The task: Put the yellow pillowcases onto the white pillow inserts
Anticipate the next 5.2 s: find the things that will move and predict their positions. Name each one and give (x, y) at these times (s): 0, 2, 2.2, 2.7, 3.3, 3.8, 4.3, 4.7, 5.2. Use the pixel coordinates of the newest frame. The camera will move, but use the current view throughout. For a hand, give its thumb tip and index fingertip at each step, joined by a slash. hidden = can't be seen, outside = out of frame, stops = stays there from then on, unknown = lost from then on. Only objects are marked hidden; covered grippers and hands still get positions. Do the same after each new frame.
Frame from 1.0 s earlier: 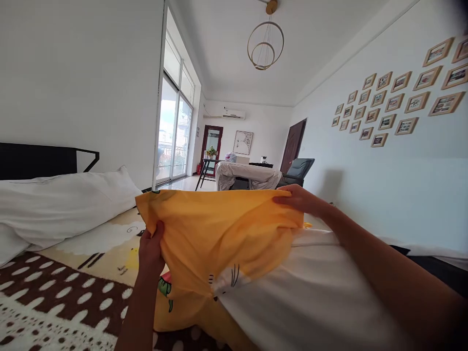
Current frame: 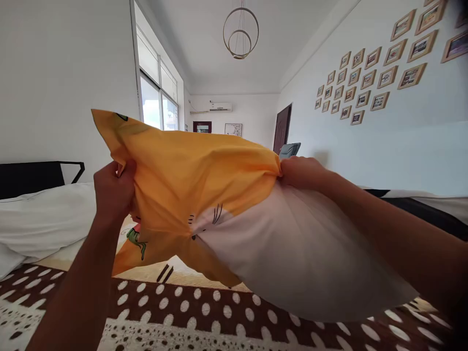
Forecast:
yellow pillowcase with rabbit print: (186, 190) (189, 285) (192, 283) (182, 268) (186, 297) (164, 284) (167, 256) (183, 204) (193, 208)
white pillow insert with navy stripe: (303, 249) (255, 257) (258, 254) (257, 249) (262, 262) (263, 271) (272, 263) (296, 231) (272, 240)
right hand: (283, 179)/(282, 178) (291, 296)/(266, 260) (272, 302)/(249, 264) (246, 264)/(230, 260) (249, 311)/(240, 315) (237, 226)/(236, 212) (237, 237)/(240, 239) (250, 207)/(246, 206) (242, 230)/(238, 224)

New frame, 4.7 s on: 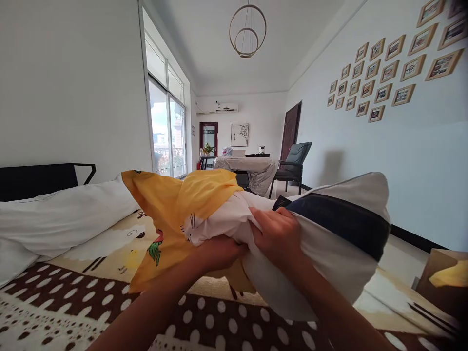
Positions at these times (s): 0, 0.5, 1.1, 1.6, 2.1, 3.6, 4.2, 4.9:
yellow pillowcase with rabbit print: (183, 210) (193, 214) (192, 217) (198, 219) (203, 219) (198, 243) (185, 238) (187, 238)
white pillow insert with navy stripe: (303, 244) (276, 251) (274, 259) hidden hidden (262, 267) (261, 256) (258, 262)
left hand: (237, 254)/(239, 254) (224, 233)/(229, 223) (228, 223)/(231, 223) (251, 216)/(252, 216) (234, 241)/(237, 242) (145, 220)/(146, 222) (143, 219)/(142, 219) (134, 219)/(139, 218)
right hand: (252, 216)/(248, 214) (245, 238)/(241, 231) (243, 234)/(241, 220) unknown

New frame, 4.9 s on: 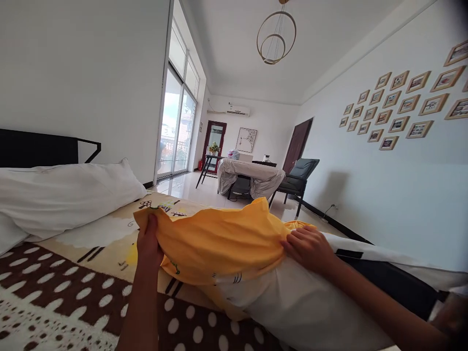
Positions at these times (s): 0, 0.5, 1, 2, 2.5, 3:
yellow pillowcase with rabbit print: (216, 246) (201, 254) (209, 263) (232, 237) (239, 229) (248, 226)
white pillow insert with navy stripe: (314, 292) (332, 296) (343, 335) (304, 295) (293, 285) (253, 299)
right hand: (282, 238)/(291, 247) (201, 260)/(207, 229) (270, 268)/(265, 253) unknown

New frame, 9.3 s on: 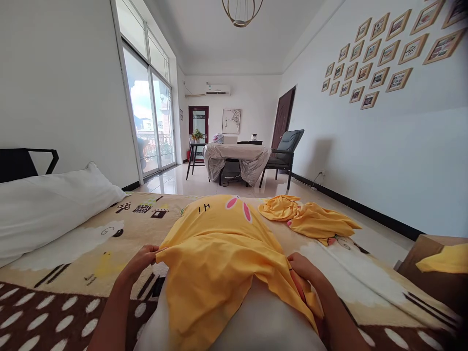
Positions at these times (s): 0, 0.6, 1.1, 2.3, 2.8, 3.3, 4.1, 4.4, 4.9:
yellow pillowcase with rabbit print: (227, 253) (227, 250) (229, 253) (235, 243) (218, 249) (225, 254) (236, 258) (229, 261) (228, 247)
white pillow insert with navy stripe: (252, 320) (252, 319) (245, 330) hidden hidden hidden hidden hidden hidden
left hand: (163, 259)/(161, 264) (201, 254)/(210, 240) (217, 279)/(217, 283) (215, 222)/(212, 214) (201, 227)/(191, 221) unknown

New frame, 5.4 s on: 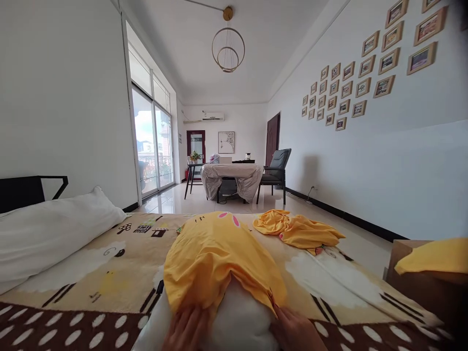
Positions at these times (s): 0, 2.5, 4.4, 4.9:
yellow pillowcase with rabbit print: (219, 258) (224, 229) (217, 217) (217, 217)
white pillow insert with navy stripe: (230, 322) (231, 295) (232, 266) (233, 267)
left hand: (196, 336)/(208, 317) (188, 208)/(186, 205) (193, 238)/(192, 227) (170, 259)/(182, 258)
right hand: (276, 320)/(266, 309) (247, 210)/(253, 207) unknown

